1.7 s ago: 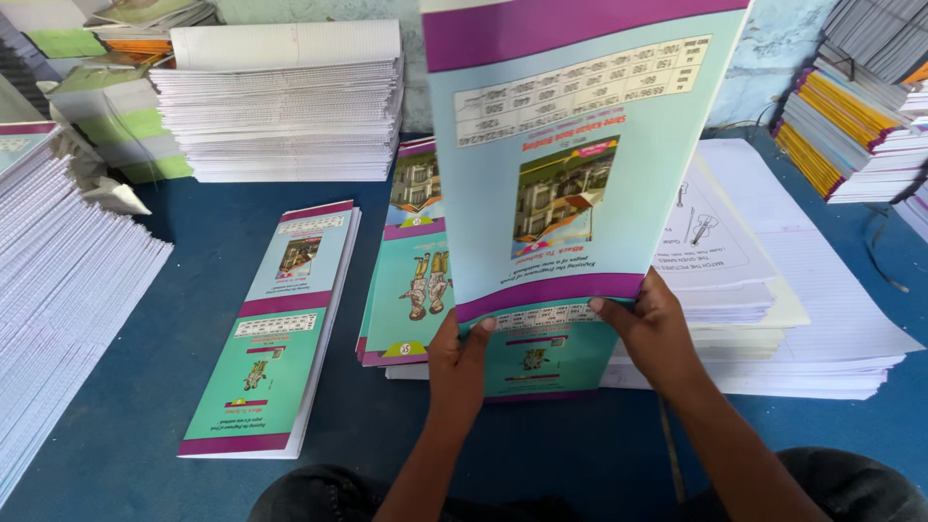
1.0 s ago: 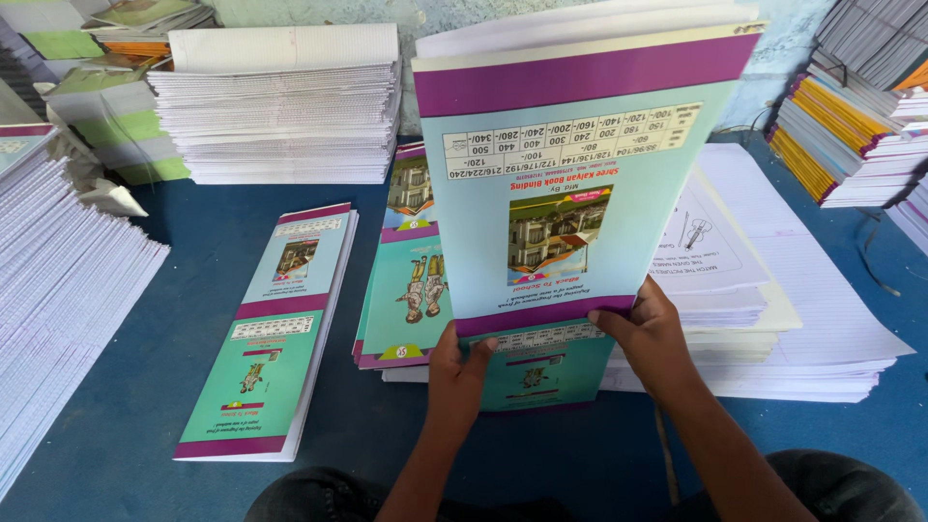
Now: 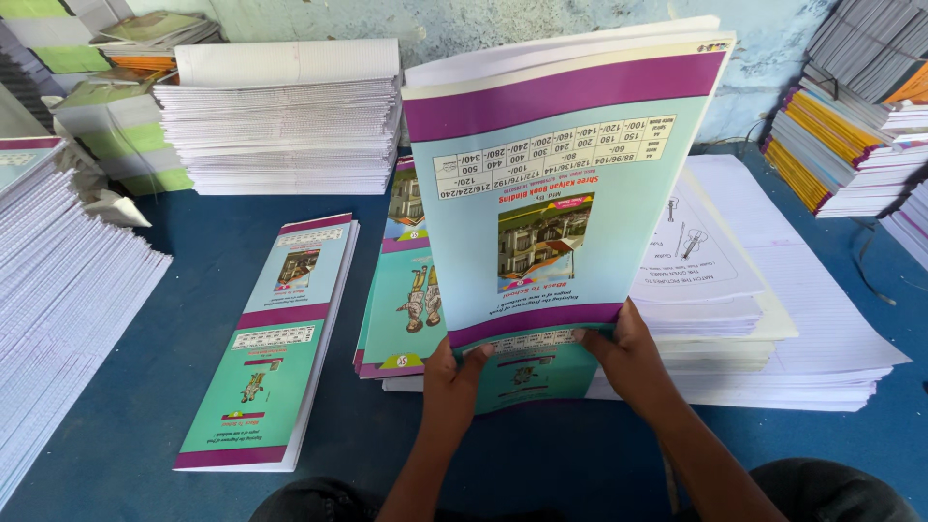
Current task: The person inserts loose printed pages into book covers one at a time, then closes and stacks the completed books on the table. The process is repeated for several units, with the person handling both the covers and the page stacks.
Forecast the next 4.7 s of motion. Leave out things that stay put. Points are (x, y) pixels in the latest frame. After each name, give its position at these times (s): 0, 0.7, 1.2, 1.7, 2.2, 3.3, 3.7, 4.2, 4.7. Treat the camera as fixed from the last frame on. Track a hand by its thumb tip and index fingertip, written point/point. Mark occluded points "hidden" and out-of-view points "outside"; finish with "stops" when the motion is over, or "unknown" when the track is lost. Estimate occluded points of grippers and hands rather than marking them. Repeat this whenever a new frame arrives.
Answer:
teal and purple booklet with pages: (534, 320) (528, 307) (484, 245) (375, 201) (260, 233) (273, 312) (279, 312) (279, 312) (271, 307)
left hand: (489, 345)/(486, 331) (480, 353)/(477, 333) (435, 306)/(421, 282) (330, 255)/(312, 229) (216, 283)/(203, 259) (238, 347)/(225, 331) (243, 346)/(228, 334) (242, 338)/(231, 341) (233, 329)/(228, 321)
right hand: (576, 333)/(584, 300) (591, 341)/(582, 322) (554, 309)/(543, 279) (437, 265)/(433, 244) (312, 288)/(311, 272) (303, 351)/(308, 333) (313, 352)/(318, 336) (304, 362)/(325, 334) (295, 357)/(322, 335)

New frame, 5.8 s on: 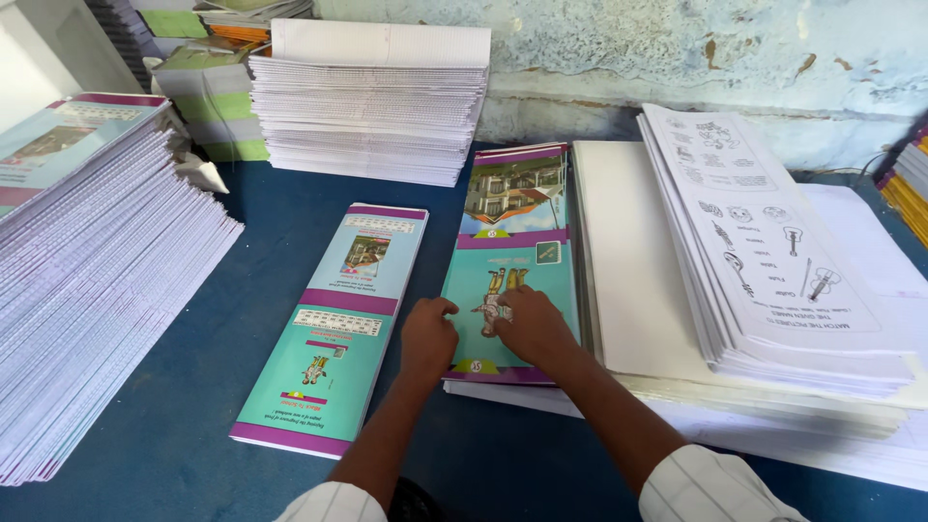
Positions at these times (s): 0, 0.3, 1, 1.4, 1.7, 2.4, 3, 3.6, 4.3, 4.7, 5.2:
teal and purple book cover: (510, 244) (510, 243) (510, 247) (510, 260) (513, 273) (538, 257) (516, 260) (522, 265) (537, 271) stops
left hand: (446, 321)/(453, 309) (442, 336)/(453, 319) (424, 321)/(423, 326) (425, 319)/(428, 346) (447, 339)/(433, 345) (475, 330)/(477, 327) (467, 316)/(465, 305) (491, 321)/(499, 315) (519, 321)/(519, 315) stops
right hand: (494, 323)/(501, 309) (491, 348)/(511, 315) (493, 389)/(506, 329) (522, 325)/(525, 346) (572, 306)/(569, 339) (631, 322)/(614, 312) (601, 358)/(590, 359) (604, 370)/(585, 377) (677, 309)/(687, 327) (724, 302)/(745, 307) (741, 296)/(753, 296)

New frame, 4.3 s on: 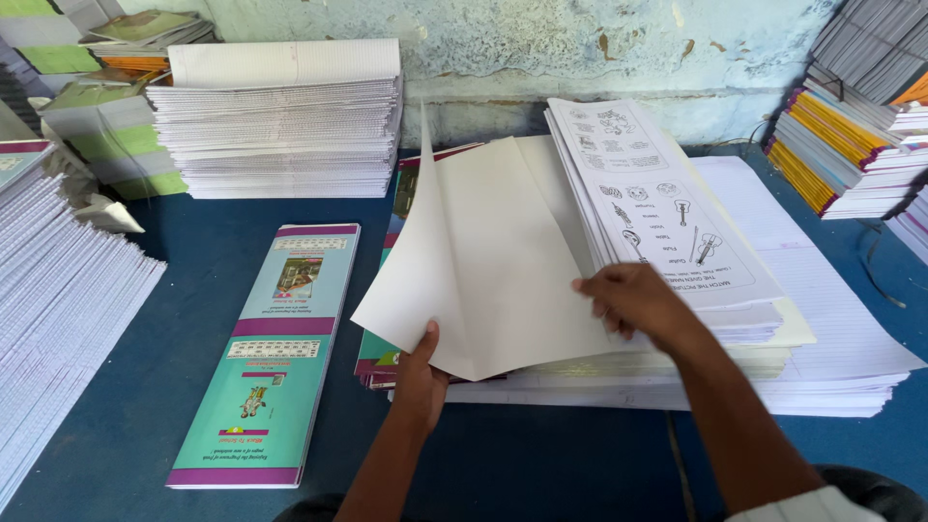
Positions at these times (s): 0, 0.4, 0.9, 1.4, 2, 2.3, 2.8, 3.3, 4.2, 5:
teal and purple book cover: (463, 268) (465, 267) (465, 267) (466, 266) (466, 266) (466, 265) (463, 265) (461, 266) (446, 270) (426, 279)
folded set of printed pages: (641, 196) (641, 196) (647, 193) (634, 198) (624, 203) (618, 203) (616, 203) (612, 203) (543, 224) (493, 250)
left hand: (435, 320)/(440, 314) (436, 322)/(440, 315) (438, 321)/(442, 317) (437, 321)/(442, 314) (439, 320)/(441, 316) (439, 321)/(444, 315) (436, 321)/(440, 318) (433, 321)/(438, 318) (411, 321)/(426, 315) (419, 324)/(432, 315)
right hand: (576, 288)/(591, 303) (621, 276)/(642, 277) (636, 267)/(648, 266) (615, 256)/(629, 262) (647, 265)/(700, 267) (646, 267)/(691, 271) (643, 268)/(679, 266) (650, 249)/(657, 255) (579, 256)/(584, 244) (530, 279)/(531, 271)

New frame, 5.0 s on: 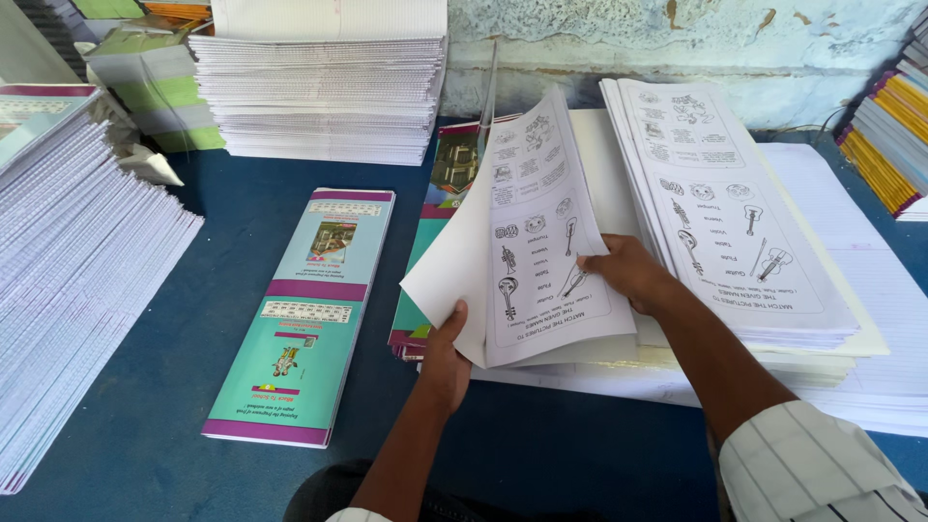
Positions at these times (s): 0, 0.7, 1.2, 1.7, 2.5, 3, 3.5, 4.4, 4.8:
teal and purple book cover: (471, 254) (522, 194) (536, 204) (537, 206) (533, 221) (544, 219) (587, 271) (600, 311) (602, 336)
folded set of printed pages: (539, 228) (579, 224) (592, 349) (597, 353) hidden hidden hidden hidden hidden
left hand: (463, 300)/(473, 291) (477, 316)/(501, 297) (473, 310)/(508, 303) (474, 308)/(510, 307) (481, 289)/(462, 278) (500, 251)/(499, 237) (537, 298)/(533, 278) (544, 333)/(543, 310) (558, 344)/(550, 319)
right hand: (579, 261)/(579, 253) (582, 265)/(581, 258) (583, 265)/(587, 261) (604, 227)/(595, 252) (606, 267)/(596, 245) (644, 316)/(630, 293) (642, 333)/(644, 304) (641, 360)/(642, 329) (641, 361)/(648, 331)

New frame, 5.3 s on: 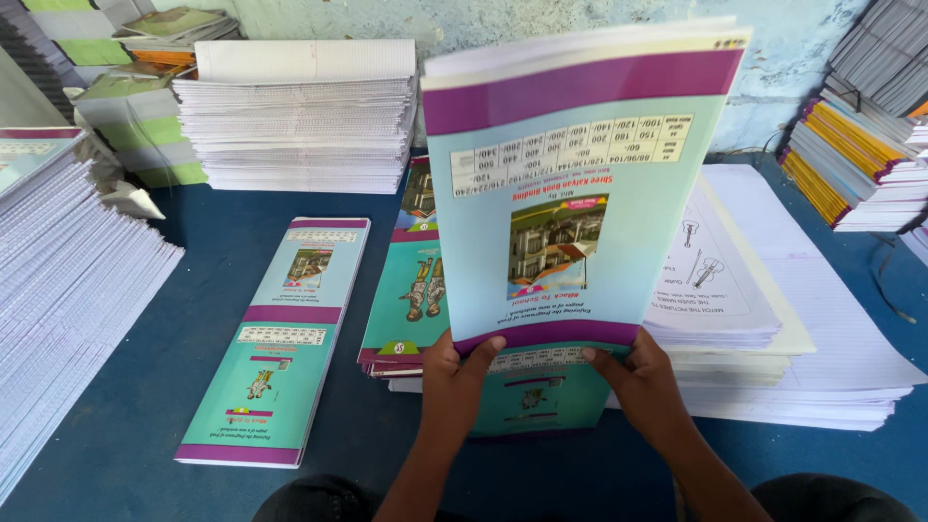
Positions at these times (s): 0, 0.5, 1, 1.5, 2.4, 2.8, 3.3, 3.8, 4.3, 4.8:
teal and purple book cover: (545, 334) (540, 333) (538, 318) (494, 239) (314, 194) (254, 231) (270, 289) (288, 309) stops
left hand: (500, 338)/(498, 328) (495, 368)/(489, 347) (491, 375)/(489, 358) (441, 315)/(419, 286) (262, 272)/(240, 241) (203, 301)/(183, 275) (222, 343)/(211, 317) (242, 357)/(229, 337) (244, 365)/(230, 350) (246, 364)/(235, 363)
right hand: (589, 354)/(593, 331) (585, 370)/(585, 346) (586, 373)/(581, 353) (544, 331)/(542, 309) (356, 287)/(355, 264) (290, 311)/(294, 293) (288, 347)/(299, 332) (303, 360)/(316, 348) (311, 363)/(327, 349) (310, 365)/(331, 346)

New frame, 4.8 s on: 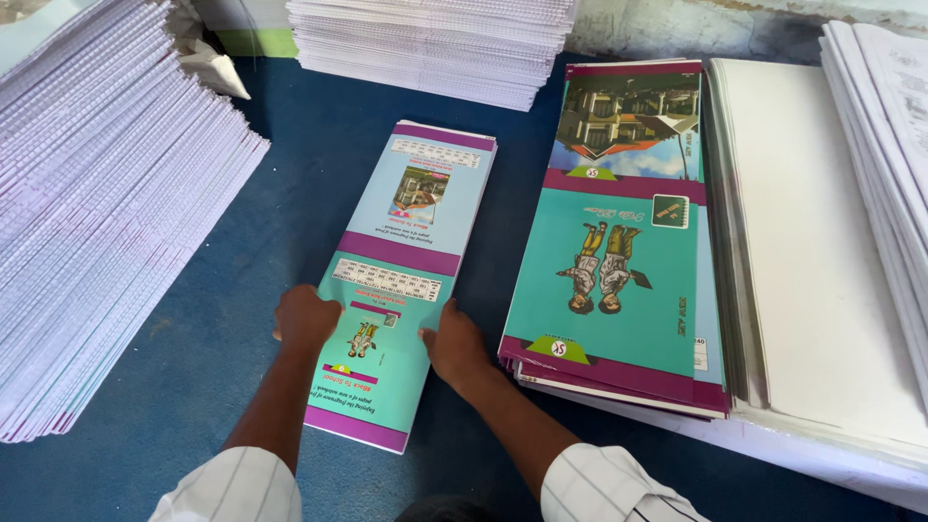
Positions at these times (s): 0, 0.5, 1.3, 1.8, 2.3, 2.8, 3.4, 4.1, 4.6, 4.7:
teal and purple book cover: (399, 254) (399, 257) (405, 274) (421, 284) stops
teal and purple book cover: (624, 193) (624, 193) (624, 193) (624, 193) (658, 211) (654, 209) (651, 211) (669, 211) stops
left hand: (339, 309)/(325, 304) (343, 313)/(320, 295) (395, 270)/(392, 236) (562, 312)/(573, 288) (545, 344)/(520, 312) (531, 338)/(514, 324) (530, 337)/(513, 322) (544, 333)/(550, 327) (523, 318)/(551, 324) (523, 318)/(549, 323)
right hand: (422, 332)/(446, 311) (424, 332)/(464, 305) (445, 315)/(464, 269) (604, 331)/(613, 294) (683, 401)/(682, 351) (665, 405)/(669, 365) (661, 401)/(667, 370) (635, 415)/(647, 368) (643, 391)/(645, 356) (653, 386)/(645, 357)

